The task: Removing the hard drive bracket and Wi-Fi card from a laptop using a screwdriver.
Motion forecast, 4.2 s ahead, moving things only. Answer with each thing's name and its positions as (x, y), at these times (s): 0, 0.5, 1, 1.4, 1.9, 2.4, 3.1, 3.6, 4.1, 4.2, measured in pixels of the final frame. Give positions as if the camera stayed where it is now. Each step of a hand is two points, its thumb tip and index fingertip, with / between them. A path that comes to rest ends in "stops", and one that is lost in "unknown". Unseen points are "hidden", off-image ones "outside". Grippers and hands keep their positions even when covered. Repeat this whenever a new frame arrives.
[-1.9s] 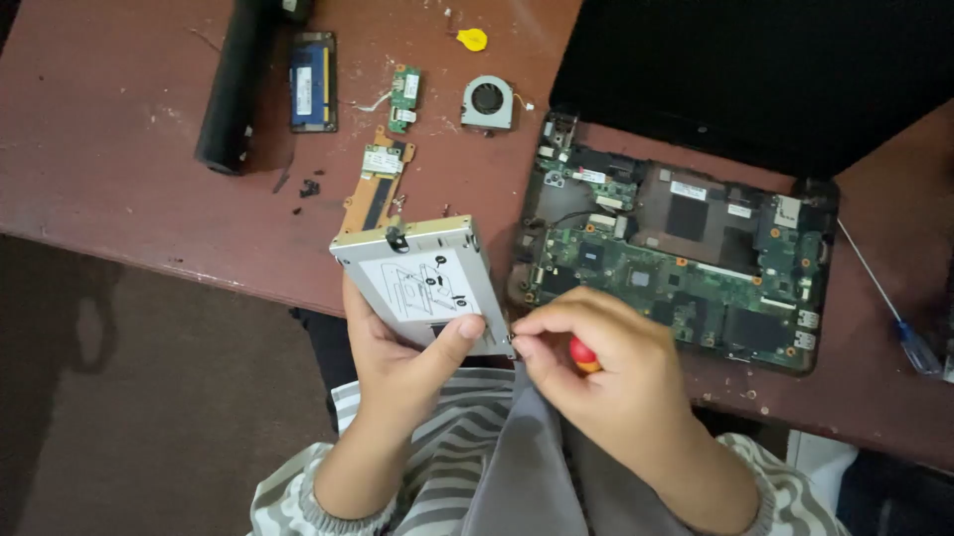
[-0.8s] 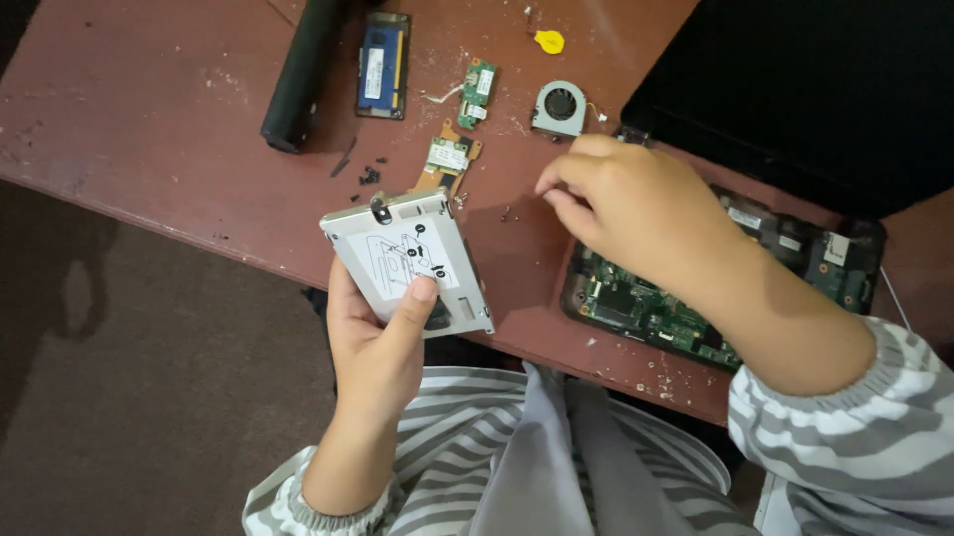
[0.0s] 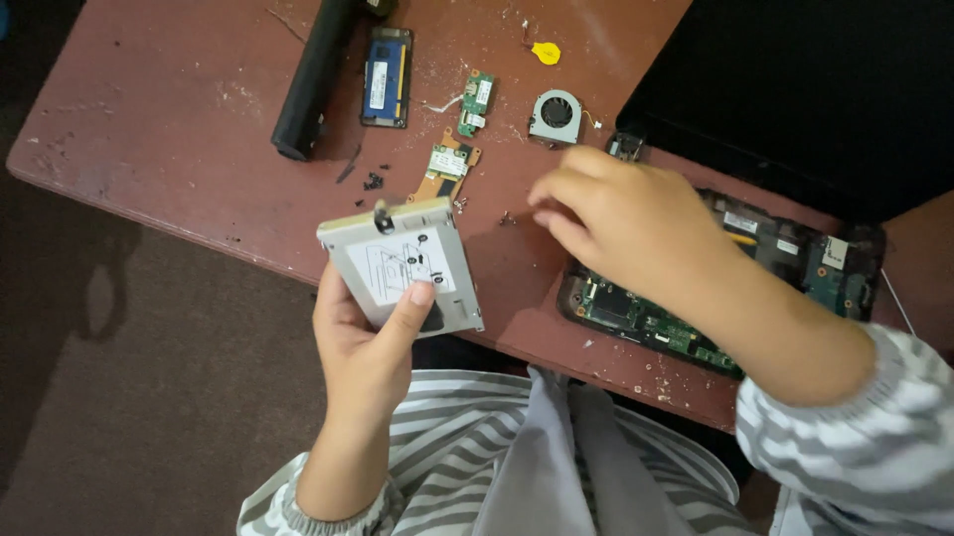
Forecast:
silver hard drive: (402, 271) (515, 47) outside outside outside stops
yellow screwdriver with red cap: hidden hidden (936, 456) (949, 468) (918, 462) (924, 456) (927, 453) (917, 466) (938, 465) (935, 465)
left hand: (421, 286)/(385, 237) (466, 91)/(520, 15) outside outside (465, 227)/(524, 214) (458, 226)/(499, 213) (440, 69)/(468, 73) outside outside outside

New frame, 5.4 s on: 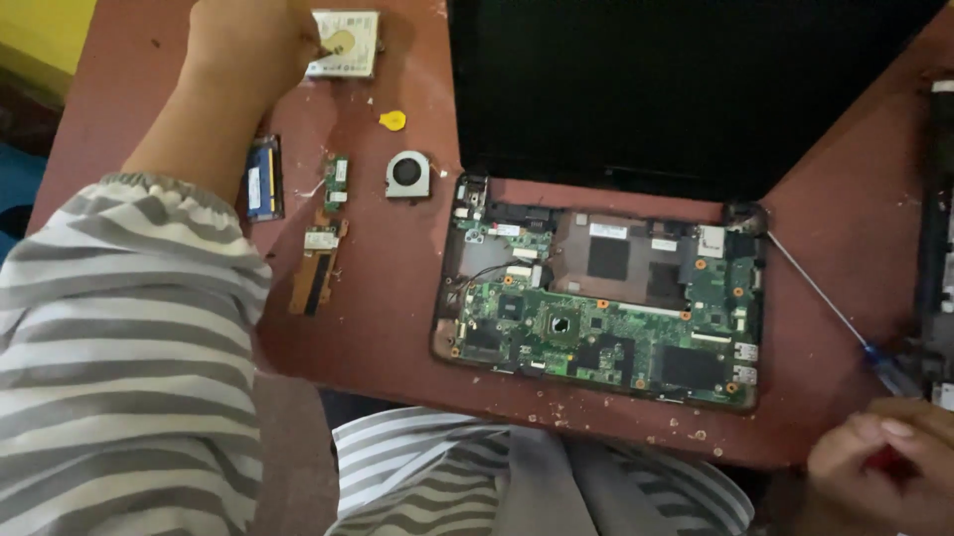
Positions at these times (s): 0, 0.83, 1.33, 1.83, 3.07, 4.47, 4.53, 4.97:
yellow screwdriver with red cap: (885, 460) (881, 458) (871, 459) (870, 460) outside hidden hidden (802, 478)
black laptop palmrest frame: (936, 231) (936, 231) (936, 231) (936, 231) (936, 231) hidden hidden (741, 378)
left hand: (301, 50)/(295, 56) (301, 30)/(313, 29) (296, 49)/(321, 55) (292, 42)/(310, 46) (586, 389)/(558, 325) (535, 466)/(531, 383) outside/(581, 422) (644, 498)/(657, 448)
right hand: (892, 424)/(898, 429) (883, 419)/(893, 429) (866, 417)/(880, 425) (867, 417)/(876, 423) outside unknown

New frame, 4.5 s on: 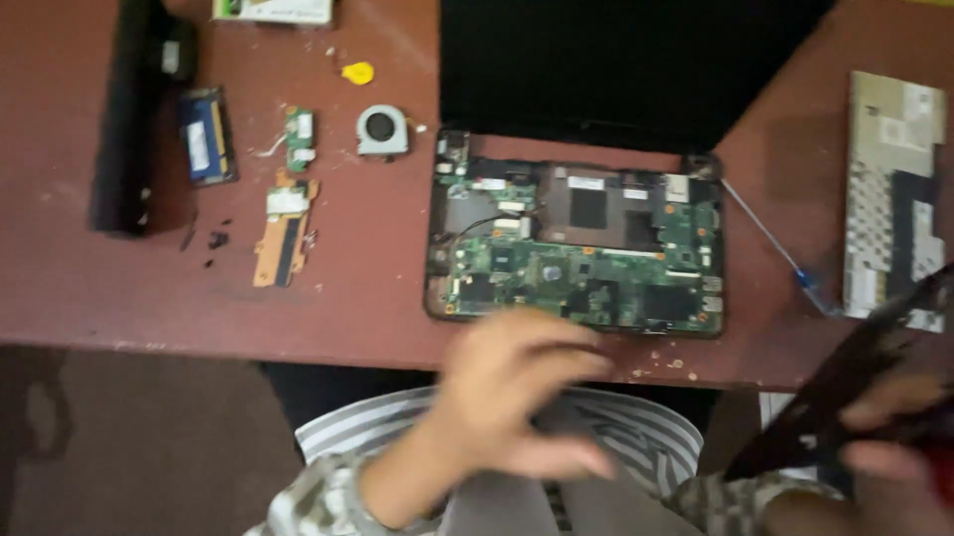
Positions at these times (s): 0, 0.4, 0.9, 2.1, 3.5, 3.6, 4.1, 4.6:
yellow screwdriver with red cap: hidden (765, 382) (864, 318) (745, 287) (668, 249) (660, 247) (658, 257) (662, 258)
black laptop palmrest frame: hidden (749, 281) (633, 214) (576, 229) stops
left hand: (597, 459)/(588, 354) (647, 417)/(653, 371) (468, 316)/(461, 279) (566, 317)/(553, 275) stops

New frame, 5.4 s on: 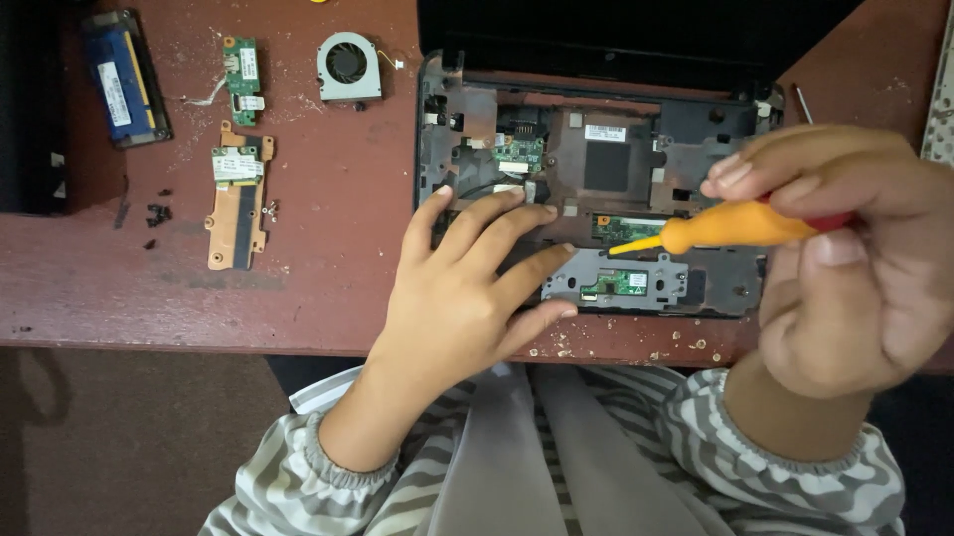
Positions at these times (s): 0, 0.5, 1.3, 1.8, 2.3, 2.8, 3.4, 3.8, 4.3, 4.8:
yellow screwdriver with red cap: (730, 226) (729, 220) (722, 220) (720, 220) (726, 222) (719, 226) (737, 212) (735, 223) (740, 211) (808, 199)
tiny black screw: (604, 253) (604, 252) (605, 253) (608, 255) (604, 255) (605, 255) (609, 255) (609, 257) (609, 259) (623, 247)
left hand: (580, 297)/(562, 250) (579, 295)/(575, 263) stops
right hand: (836, 232)/(799, 203) (807, 226)/(807, 185) (765, 219)/(773, 176) (766, 224)/(810, 174) (792, 218)/(792, 165) (796, 224)/(778, 181) (748, 223)/(803, 177) (775, 235)/(799, 211) (782, 211)/(828, 167) (852, 199)/(932, 149)

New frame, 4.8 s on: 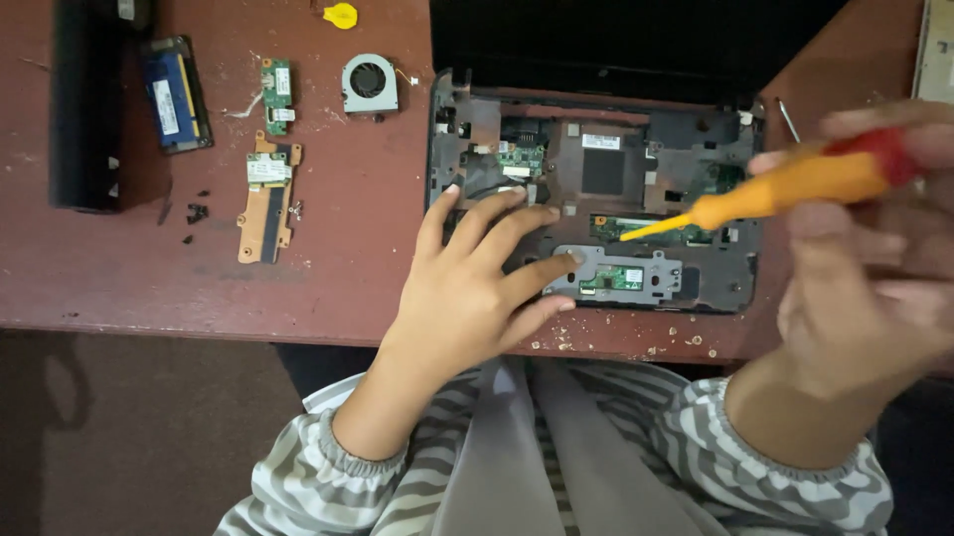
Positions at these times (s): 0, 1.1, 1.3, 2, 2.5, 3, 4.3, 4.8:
yellow screwdriver with red cap: (775, 191) (870, 258) (877, 253) (851, 250) (842, 243) (783, 256) (810, 242) (808, 235)
tiny black screw: (616, 240) (434, 208) (402, 202) stops
left hand: (576, 296)/(569, 259) (378, 195)/(376, 184) (384, 196)/(372, 174) (570, 308)/(550, 273) stops
right hand: (813, 190)/(874, 142) outside/(930, 243) outside/(938, 242) (901, 264)/(881, 229) (898, 248)/(885, 209) (797, 271)/(844, 231) (902, 261)/(876, 211) (896, 248)/(891, 207)

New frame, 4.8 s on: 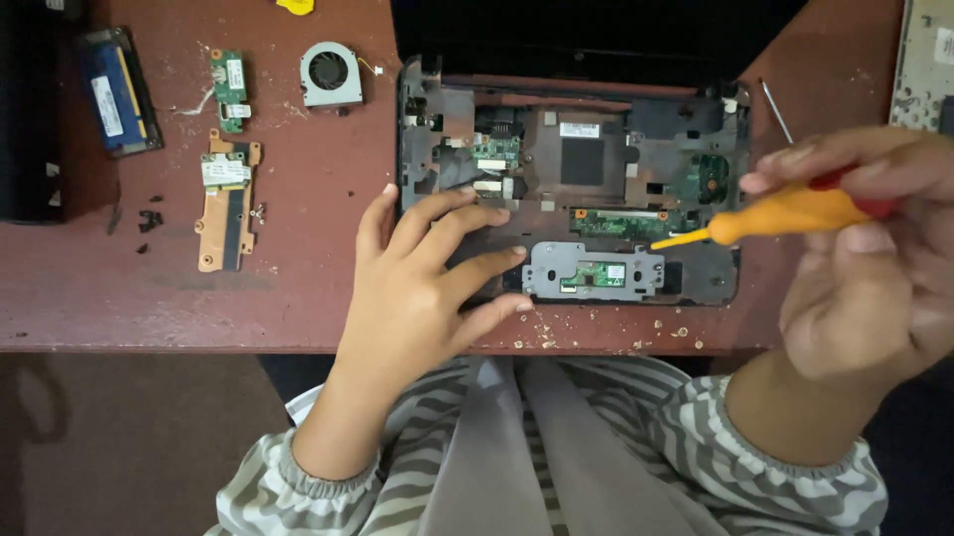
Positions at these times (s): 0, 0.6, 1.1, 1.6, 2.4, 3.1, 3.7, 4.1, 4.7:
yellow screwdriver with red cap: (775, 214) (768, 219) (768, 219) (779, 207) (781, 217) (791, 205) (788, 208) (792, 201) (814, 189)
right hand: (863, 226)/(859, 182) (815, 221)/(829, 187) (807, 220)/(848, 195) (822, 201)/(858, 161) (820, 211)/(855, 188) (866, 208)/(857, 158) (865, 226)/(863, 166) (858, 213)/(887, 164) (876, 196)/(916, 146)

